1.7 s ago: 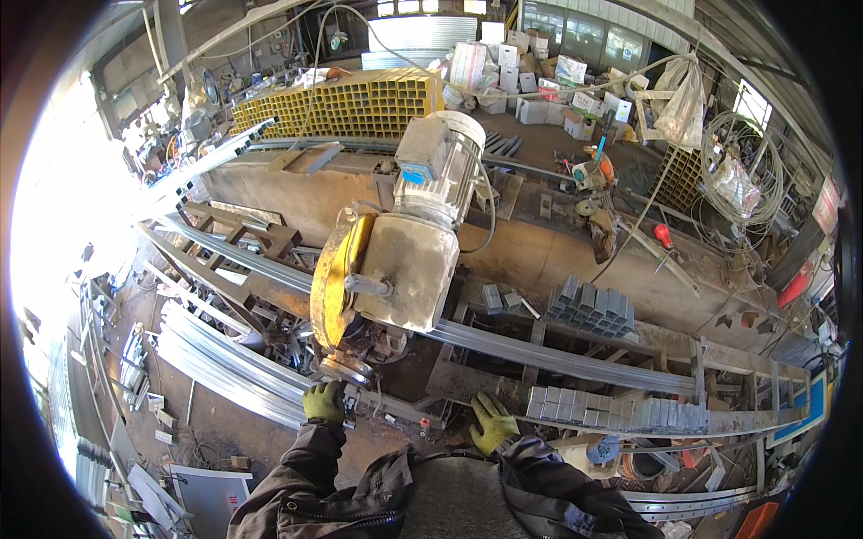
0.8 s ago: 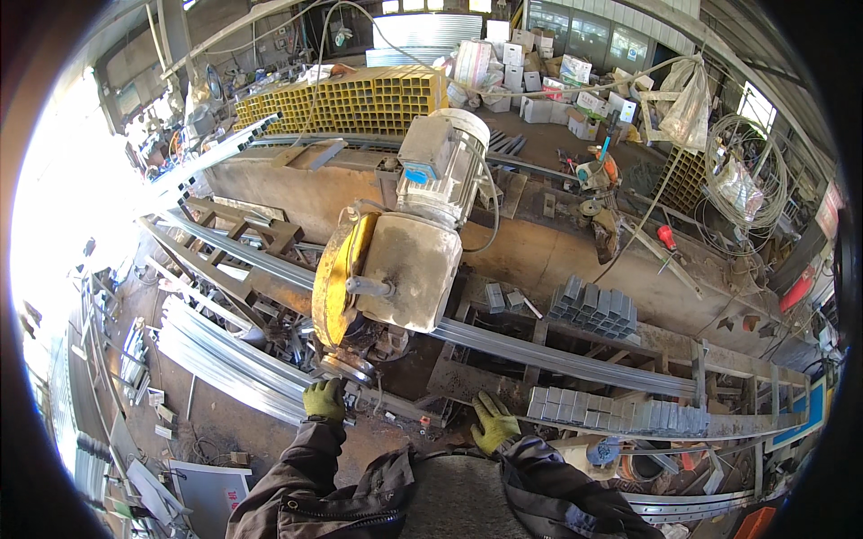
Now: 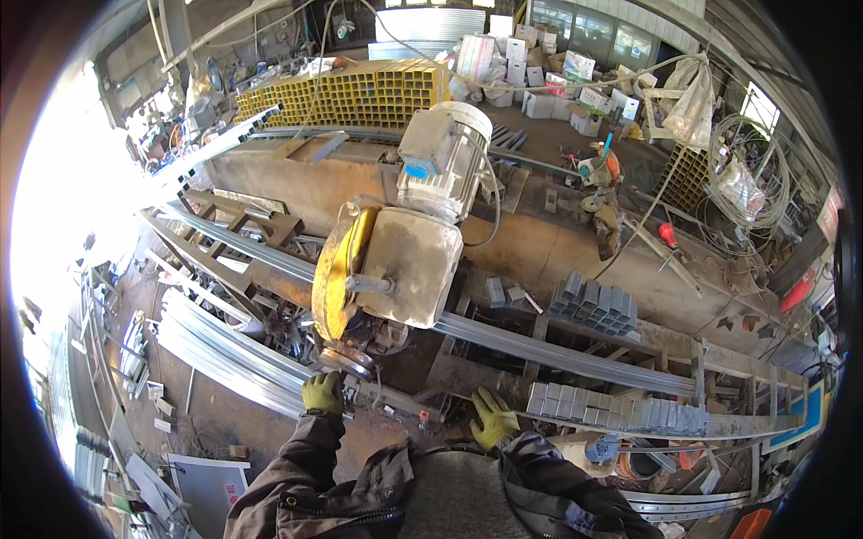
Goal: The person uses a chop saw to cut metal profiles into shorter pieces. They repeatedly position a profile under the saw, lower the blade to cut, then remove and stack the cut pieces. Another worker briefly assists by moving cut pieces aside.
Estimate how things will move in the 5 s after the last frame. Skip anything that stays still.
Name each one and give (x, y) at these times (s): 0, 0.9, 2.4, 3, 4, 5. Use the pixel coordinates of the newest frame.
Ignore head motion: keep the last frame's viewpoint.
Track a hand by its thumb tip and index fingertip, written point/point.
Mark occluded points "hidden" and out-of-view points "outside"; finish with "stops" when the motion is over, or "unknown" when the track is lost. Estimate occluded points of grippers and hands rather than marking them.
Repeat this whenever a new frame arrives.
shorter bundle of galvanized square tubes: (573, 361) (573, 361) (573, 361) (573, 361) (527, 352) (592, 358)
left hand: (339, 380)/(338, 373) (339, 382)/(337, 373) (340, 383)/(339, 373) (348, 392)/(334, 373) (478, 352)/(486, 328) (539, 352)/(545, 339)
right hand: (471, 422)/(476, 392) (472, 422)/(478, 393) (472, 420)/(477, 391) (473, 414)/(479, 392) (489, 435)/(486, 422) (559, 439)/(552, 436)

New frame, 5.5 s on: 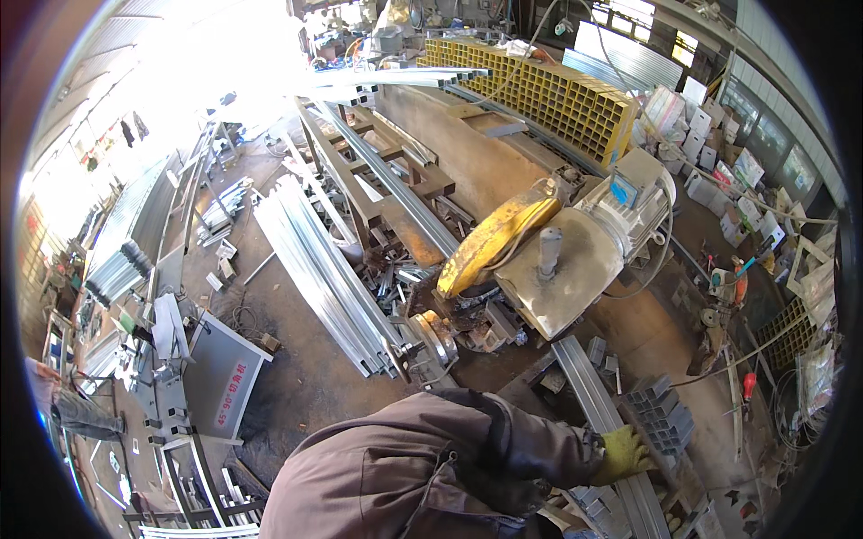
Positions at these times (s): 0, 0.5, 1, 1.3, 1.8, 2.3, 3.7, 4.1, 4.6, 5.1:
shorter bundle of galvanized square tubes: (618, 451) outside outside outside outside outside hidden hidden hidden hidden
long bundle of galvanized square tubes: (375, 164) hidden hidden hidden hidden hidden (394, 183) (412, 206) (421, 203) (452, 206)
left hand: (630, 470)/(643, 461) (527, 523)/(570, 533) (521, 509)/outside outside outside outside (422, 231)/(437, 218) (432, 261)/(455, 248) (454, 253)/(465, 241) (468, 366)/(488, 361)
right hand: (656, 501)/(657, 477) outside outside outside outside outside (488, 439)/(519, 430) (483, 435)/(517, 428) (484, 431)/(517, 426) (483, 431)/(509, 422)

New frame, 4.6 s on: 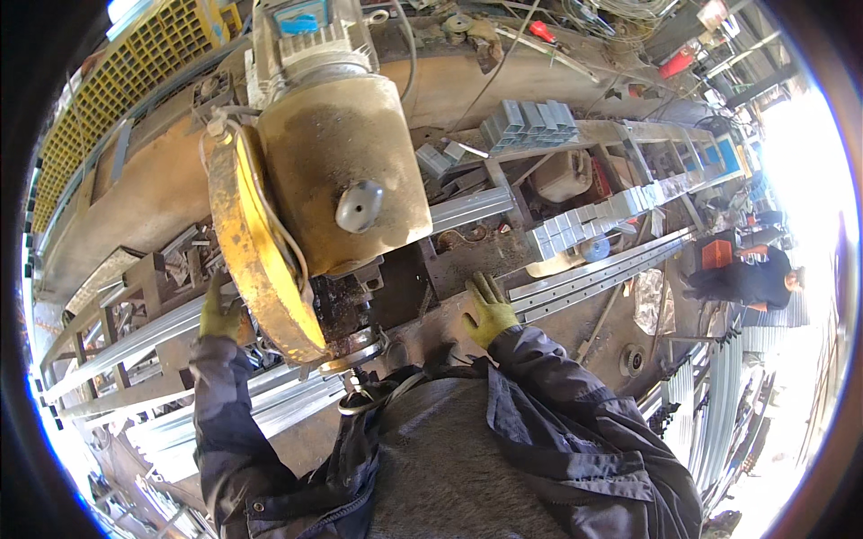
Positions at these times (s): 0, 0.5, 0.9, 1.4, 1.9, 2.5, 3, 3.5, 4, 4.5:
long bundle of galvanized square tubes: (169, 325) (192, 326) (155, 345) (390, 235) (376, 238) (430, 222) (447, 214) (387, 235) (216, 334) (216, 334)
left hand: (237, 290)/(225, 269) (418, 342)/(422, 319) (412, 241)/(404, 208) (504, 213)/(500, 184) (455, 231)/(462, 199) (515, 213)/(522, 188) (533, 205)/(546, 193) (484, 241)/(483, 201) (464, 321)/(465, 296) (361, 403)/(352, 393)
right hand: (466, 314)/(471, 279) (466, 316)/(463, 285) (477, 328)/(461, 304) (499, 323)/(487, 306) (515, 326)/(509, 319) (512, 328)/(507, 319) (509, 328)/(505, 321) (517, 332)/(517, 326) (501, 314)/(492, 302) (488, 302)/(482, 273)

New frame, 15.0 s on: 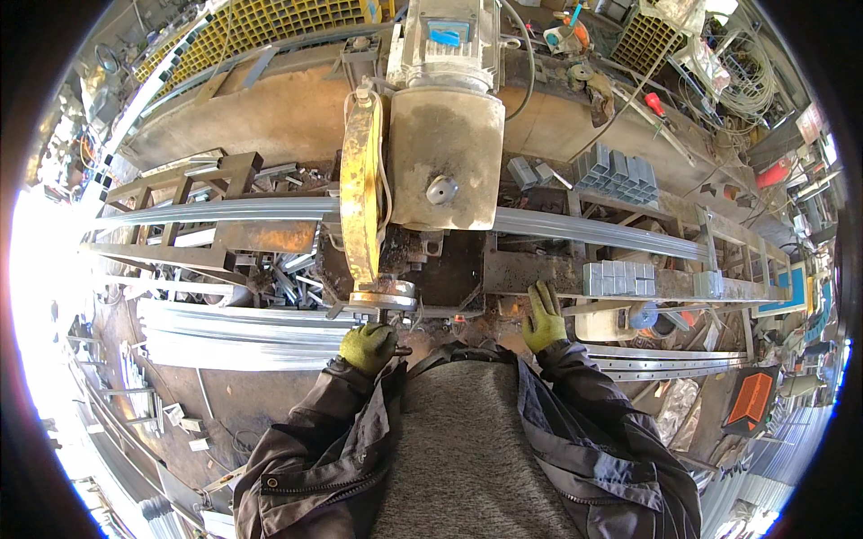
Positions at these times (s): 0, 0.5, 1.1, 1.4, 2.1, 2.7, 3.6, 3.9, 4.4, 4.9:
left hand: (392, 339)/(391, 332) (393, 338)/(392, 331) (391, 339)/(392, 330) (387, 337)/(388, 330) (387, 338)/(386, 330) (394, 336)/(392, 329) (401, 339)/(398, 325) (402, 335)/(400, 321) (393, 338)/(392, 322) (348, 330)/(342, 328)

